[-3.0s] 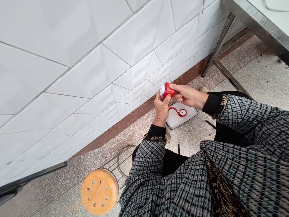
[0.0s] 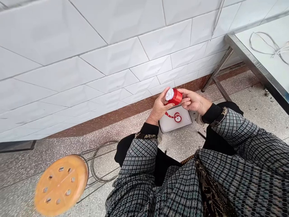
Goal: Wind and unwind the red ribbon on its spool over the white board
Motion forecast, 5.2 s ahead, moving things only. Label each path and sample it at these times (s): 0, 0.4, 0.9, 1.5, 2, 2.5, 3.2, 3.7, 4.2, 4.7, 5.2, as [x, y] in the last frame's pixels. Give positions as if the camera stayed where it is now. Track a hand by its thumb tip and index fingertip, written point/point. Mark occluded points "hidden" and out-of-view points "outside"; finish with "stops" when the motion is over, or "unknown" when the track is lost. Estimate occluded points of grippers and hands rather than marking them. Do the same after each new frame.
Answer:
left hand: [176, 105]/[171, 89] [175, 97]/[172, 91] [174, 96]/[172, 95] [173, 98]/[170, 99] [175, 103]/[171, 92] [175, 99]/[172, 103] [177, 105]/[172, 91] [177, 98]/[173, 94] [175, 99]/[171, 104] unknown

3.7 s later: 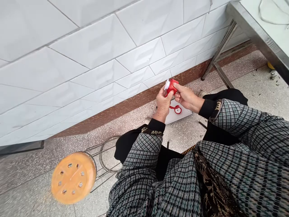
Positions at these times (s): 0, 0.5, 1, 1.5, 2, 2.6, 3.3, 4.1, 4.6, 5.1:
white spool of red ribbon: [172, 87] [173, 82] [171, 89] [171, 86] [174, 81] [172, 88] [171, 86] [174, 84] [173, 89] [169, 86]
left hand: [173, 89]/[170, 84] [172, 89]/[168, 95] unknown
right hand: [171, 81]/[174, 85] [175, 77]/[178, 78] [171, 82]/[174, 83] [172, 80]/[173, 84] [174, 76]/[175, 78] [171, 82]/[173, 84] [172, 79]/[171, 83] [173, 77]/[174, 80] [172, 82]/[173, 84] [170, 81]/[172, 84]

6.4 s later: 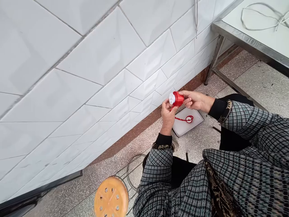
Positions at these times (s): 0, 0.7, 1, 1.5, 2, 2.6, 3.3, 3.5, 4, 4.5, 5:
white spool of red ribbon: [177, 99] [179, 97] [177, 102] [179, 105] [178, 106] [177, 100] [180, 98] [181, 99] [178, 105] [183, 108] [178, 116]
left hand: [178, 105]/[171, 100] [179, 104]/[174, 101] [181, 110]/[171, 96] [182, 111]/[175, 100] [183, 115]/[175, 98] [182, 104]/[173, 97] [182, 103]/[179, 102] [184, 106]/[175, 94] [183, 113]/[171, 98] [187, 120]/[181, 122] [182, 123]/[170, 110]
right hand: [177, 95]/[178, 95] [181, 93]/[182, 93] [179, 97]/[180, 97] [178, 98]/[180, 98] [179, 100]/[180, 100] [178, 97]/[181, 100] [181, 93]/[183, 93] [182, 95]/[182, 94] [180, 100]/[182, 101] [184, 102]/[186, 103] [179, 111]/[181, 112]

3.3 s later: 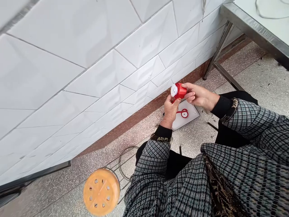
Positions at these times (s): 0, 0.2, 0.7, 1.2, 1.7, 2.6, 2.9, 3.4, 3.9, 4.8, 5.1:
white spool of red ribbon: [178, 91] [179, 93] [177, 99] [182, 103] [175, 111] [180, 113] [179, 112] [180, 108] [180, 113] [183, 107] [183, 108]
left hand: [181, 97]/[177, 96] [182, 100]/[173, 87] [181, 108]/[169, 91] [186, 116]/[179, 117] [179, 119]/[167, 104] [184, 117]/[177, 108] [182, 114]/[178, 110] [182, 115]/[177, 115] [182, 119]/[177, 108] [185, 112]/[180, 116] [186, 114]/[181, 117]
right hand: [180, 86]/[182, 86] [181, 88]/[181, 88] [179, 93]/[181, 94] [183, 95]/[186, 97] [178, 105]/[179, 107] [179, 110]/[183, 114] [178, 111]/[181, 116] [181, 102]/[182, 105] [179, 107]/[182, 110] unknown

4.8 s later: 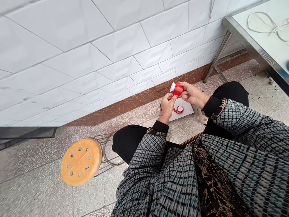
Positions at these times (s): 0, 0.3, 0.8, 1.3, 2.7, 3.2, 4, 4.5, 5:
left hand: [178, 93]/[173, 98] [178, 94]/[174, 99] [178, 96]/[173, 88] [177, 93]/[175, 90] [177, 95]/[173, 93] [177, 98]/[172, 85] [178, 93]/[176, 93] [178, 96]/[171, 84] [179, 93]/[177, 92]

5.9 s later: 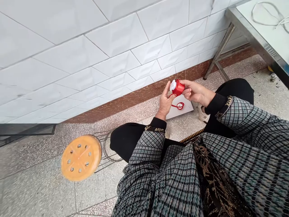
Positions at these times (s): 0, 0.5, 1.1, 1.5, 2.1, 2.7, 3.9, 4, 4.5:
white spool of red ribbon: [177, 87] [176, 88] [180, 81] [179, 81] [177, 88] [178, 87] [177, 90] [177, 88] [181, 83]
left hand: [177, 93]/[171, 82] [177, 94]/[171, 82] [177, 90]/[173, 92] [176, 90]/[174, 92] [179, 96]/[172, 83] [181, 91]/[177, 87] [180, 93]/[175, 85] [179, 92]/[176, 87] [180, 88]/[177, 91]
right hand: [178, 82]/[180, 83] [177, 81]/[179, 84] [178, 77]/[181, 82] [179, 75]/[181, 77] [177, 82]/[180, 84] [176, 80]/[180, 86] [175, 81]/[179, 86] [175, 80]/[179, 86] [179, 78]/[183, 83]

